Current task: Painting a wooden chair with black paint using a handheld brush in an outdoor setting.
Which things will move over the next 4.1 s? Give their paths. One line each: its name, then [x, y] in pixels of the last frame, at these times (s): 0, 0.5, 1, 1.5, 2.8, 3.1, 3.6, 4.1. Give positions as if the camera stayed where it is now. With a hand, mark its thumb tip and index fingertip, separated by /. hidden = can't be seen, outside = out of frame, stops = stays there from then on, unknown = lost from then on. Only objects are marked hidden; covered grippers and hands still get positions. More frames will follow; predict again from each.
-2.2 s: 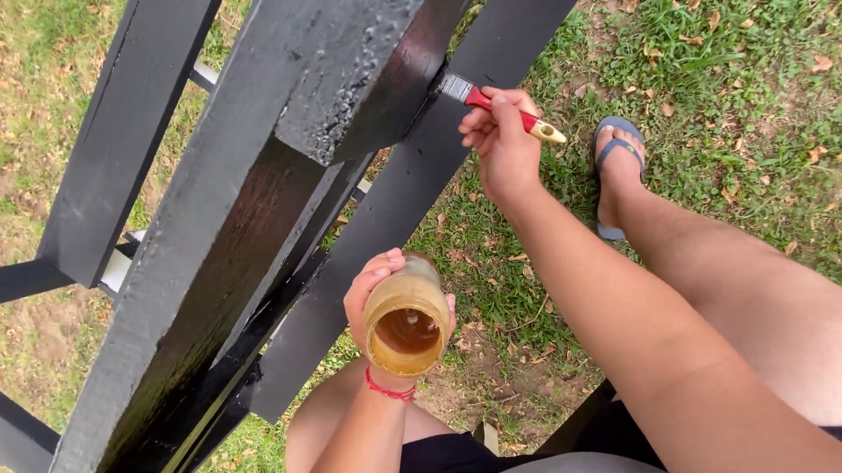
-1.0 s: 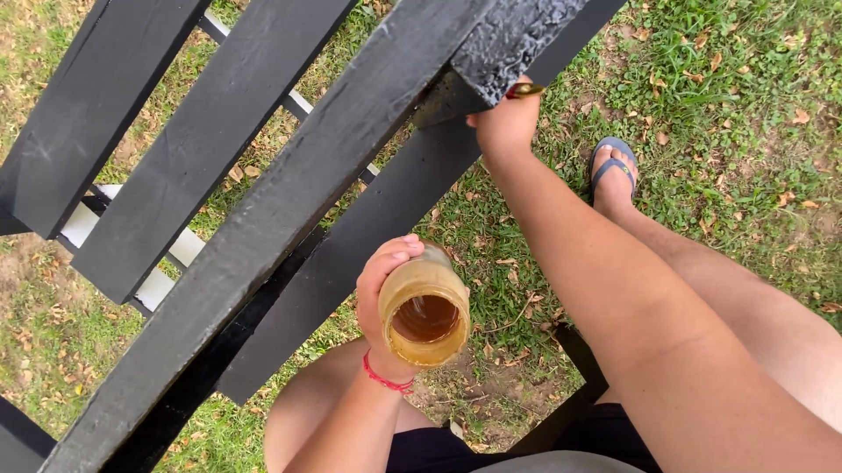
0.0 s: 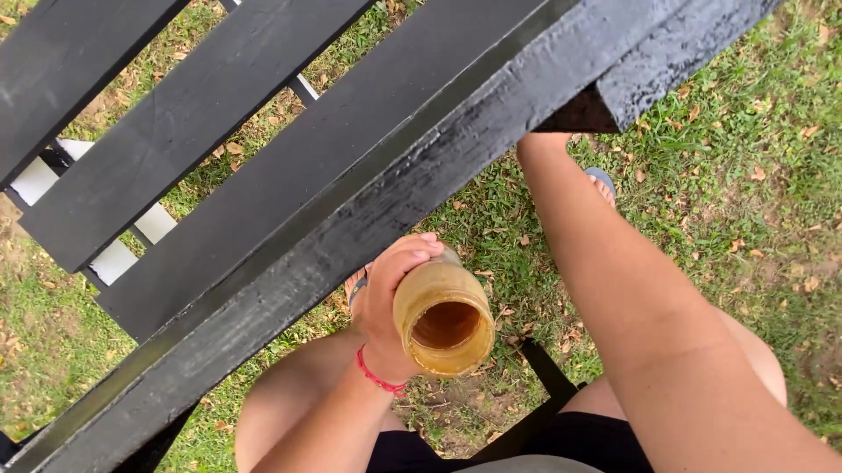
red-handled paintbrush: [491, 174] [533, 203] hidden hidden outside outside outside outside
yellowish open jar: [442, 313] [465, 335] outside outside outside outside outside outside
left hand: [449, 287]/[435, 257] [513, 344]/[452, 292] outside outside outside outside outside outside
right hand: [447, 144]/[435, 152] [539, 196]/[532, 202] [738, 412]/[644, 398] outside outside outside outside outside

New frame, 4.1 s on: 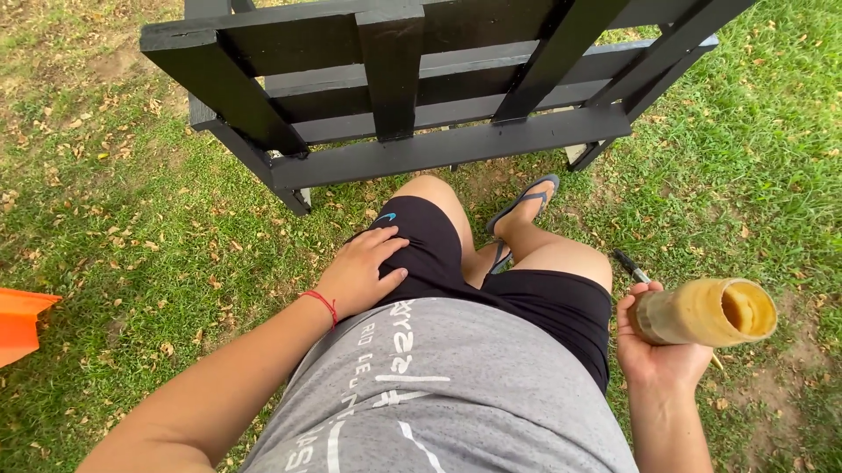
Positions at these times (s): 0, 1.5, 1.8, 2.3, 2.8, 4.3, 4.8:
red-handled paintbrush: [645, 281] [479, 162] [480, 188] [421, 134] [407, 119] [431, 113] [430, 137]
yellowish open jar: [703, 314] [446, 177] [403, 176] [379, 169] [375, 171] [382, 170] [388, 172]
left hand: [404, 271]/[407, 242] [469, 196]/[454, 153] [419, 196]/[406, 156] [398, 182]/[378, 142] [394, 185]/[374, 146] [397, 188]/[380, 149] [403, 191]/[386, 151]
right hand: [703, 307]/[671, 289] [461, 199]/[477, 165] [485, 190]/[479, 183] [427, 140]/[428, 141] [409, 117]/[400, 132] [434, 111]/[427, 120] [430, 144]/[430, 150]

